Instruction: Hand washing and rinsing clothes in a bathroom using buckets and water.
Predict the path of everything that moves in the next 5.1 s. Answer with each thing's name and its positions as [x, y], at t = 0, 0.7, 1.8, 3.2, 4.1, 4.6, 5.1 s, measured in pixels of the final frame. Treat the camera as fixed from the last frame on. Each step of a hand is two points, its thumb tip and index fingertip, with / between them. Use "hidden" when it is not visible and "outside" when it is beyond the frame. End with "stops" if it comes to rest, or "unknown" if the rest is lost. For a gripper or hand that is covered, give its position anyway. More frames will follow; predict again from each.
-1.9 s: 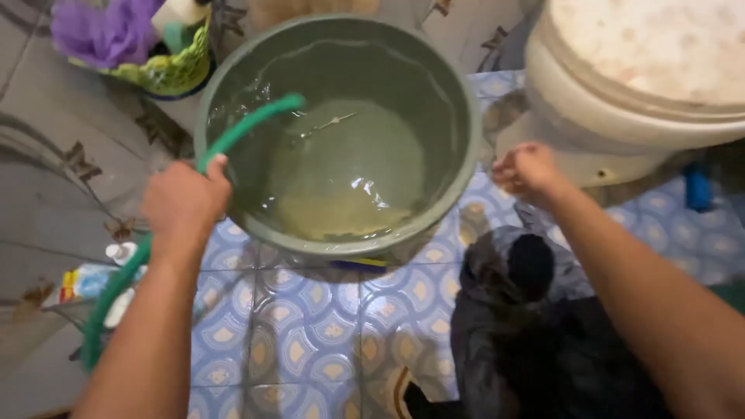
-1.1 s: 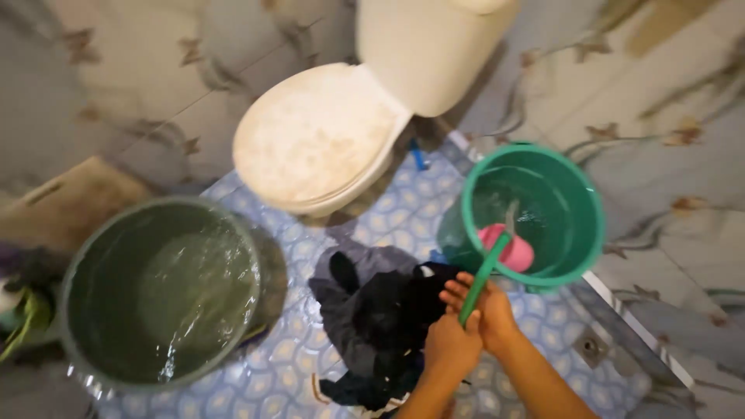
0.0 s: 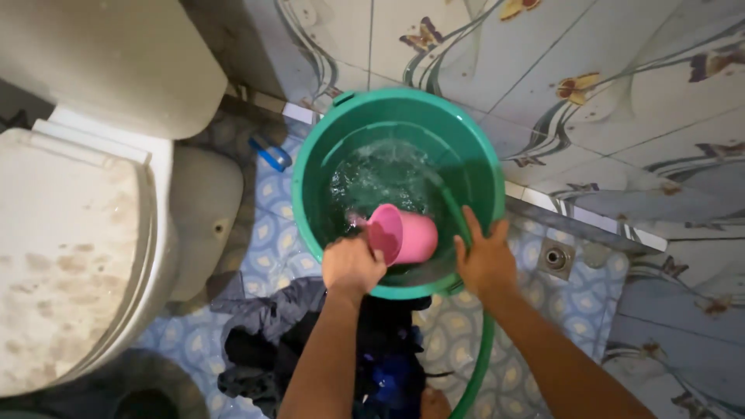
green garden hose: [487, 314] [486, 321] [484, 335] [488, 326] [483, 332] stops
left hand: [378, 251]/[366, 250] [388, 252]/[368, 243] [383, 245]/[352, 212] [387, 238]/[350, 209] [384, 239]/[353, 217] stops
right hand: [458, 239]/[469, 209] [462, 244]/[472, 206] [460, 258]/[465, 211] [466, 255]/[480, 207] stops

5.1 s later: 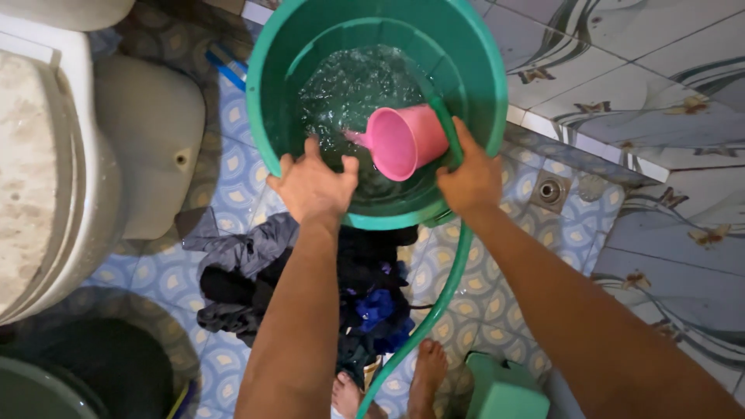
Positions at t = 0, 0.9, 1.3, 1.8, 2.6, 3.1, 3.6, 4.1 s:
right hand: [447, 170]/[458, 116] [438, 173]/[449, 115] [439, 171]/[450, 113] [439, 172]/[451, 115] [439, 172]/[452, 117] [441, 172]/[453, 122] [437, 172]/[449, 126] [443, 166]/[448, 127]

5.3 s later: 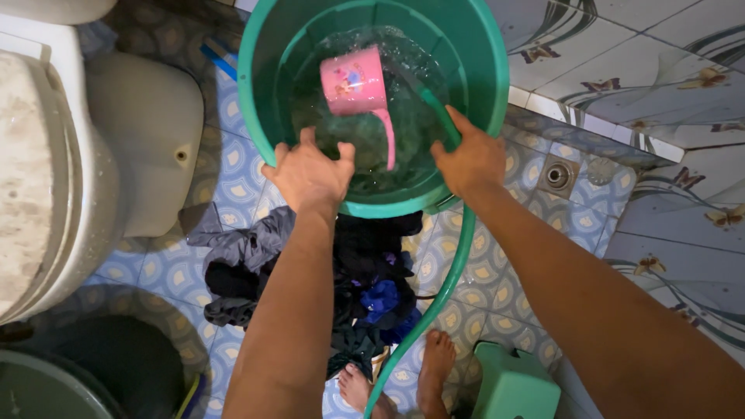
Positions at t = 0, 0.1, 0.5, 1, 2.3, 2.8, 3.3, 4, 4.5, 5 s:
green garden hose: [464, 247] [465, 247] [463, 247] [462, 247] [463, 214] [454, 200] [420, 201] [422, 210] [424, 214] [424, 224]
bright green plastic bucket: [374, 87] [374, 87] [374, 87] [374, 87] [373, 77] [367, 82] [359, 72] [358, 74] [369, 77] [369, 77]
left hand: [343, 146]/[314, 134] [343, 147]/[313, 134] [344, 145]/[313, 131] [343, 147]/[312, 134] [338, 133]/[312, 130] [255, 85]/[225, 77] [249, 67]/[223, 40] [277, 118]/[208, 72] [279, 121]/[213, 78] [279, 123]/[212, 80]
right hand: [433, 145]/[449, 108] [434, 145]/[449, 107] [440, 135]/[451, 107] [443, 136]/[449, 111] [446, 125]/[462, 86] [442, 122]/[455, 84] [416, 121]/[437, 88] [413, 137]/[428, 96] [415, 148]/[431, 101] [415, 154]/[433, 106]

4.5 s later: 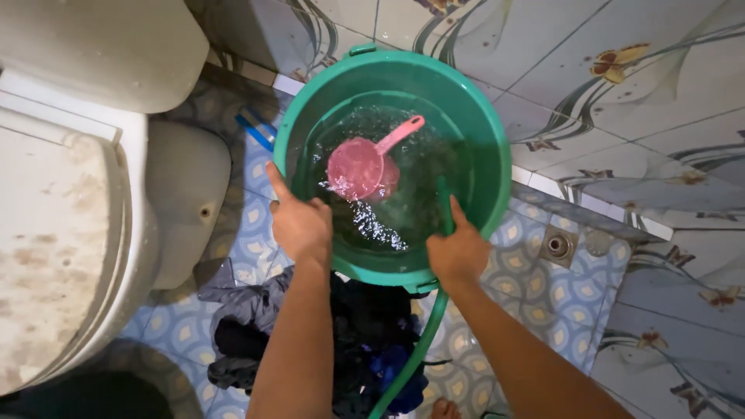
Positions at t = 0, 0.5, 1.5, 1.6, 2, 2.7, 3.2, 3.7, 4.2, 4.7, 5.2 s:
green garden hose: [441, 300] [441, 310] [441, 314] [441, 315] [440, 317] [439, 317] [440, 324] stops
right hand: [436, 237]/[453, 195] [436, 242]/[455, 200] [441, 247]/[459, 202] [442, 248]/[461, 202] [444, 246]/[461, 201] [443, 247]/[462, 203] stops

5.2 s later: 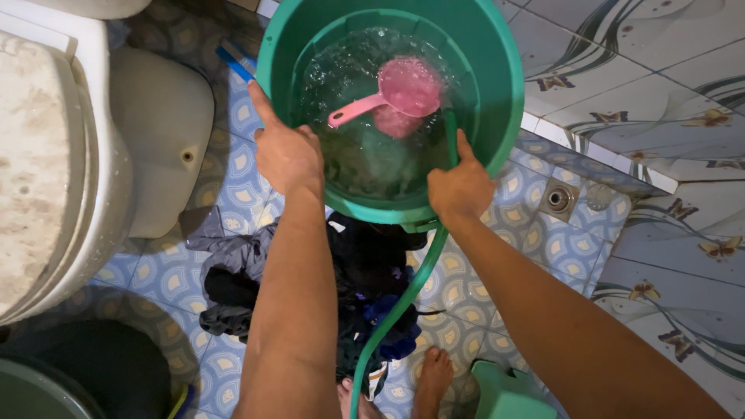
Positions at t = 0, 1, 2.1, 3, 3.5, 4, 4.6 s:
left hand: [301, 133]/[244, 81] [301, 134]/[243, 84] [303, 134]/[241, 88] [301, 135]/[241, 87] [300, 135]/[241, 86] [319, 130]/[268, 76] [323, 129]/[270, 74]

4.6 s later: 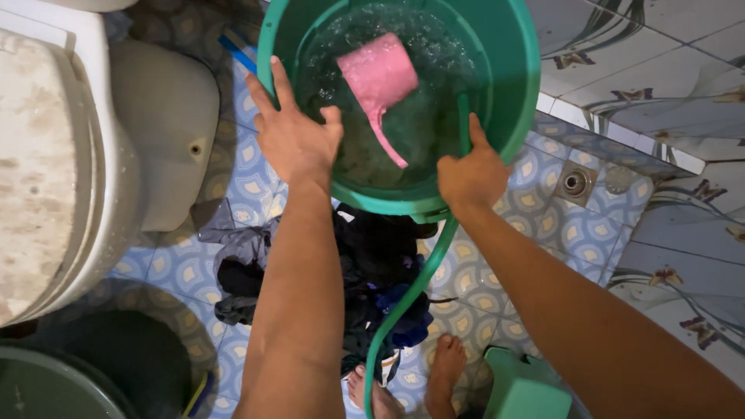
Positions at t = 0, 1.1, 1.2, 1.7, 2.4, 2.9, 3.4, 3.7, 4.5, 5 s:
right hand: [450, 161]/[474, 112] [441, 152]/[490, 102] [446, 149]/[500, 101] [450, 132]/[505, 110] [461, 142]/[483, 112] [461, 141]/[479, 110] [460, 142]/[480, 111] [459, 141]/[479, 109] [447, 140]/[479, 108] [443, 142]/[477, 109]

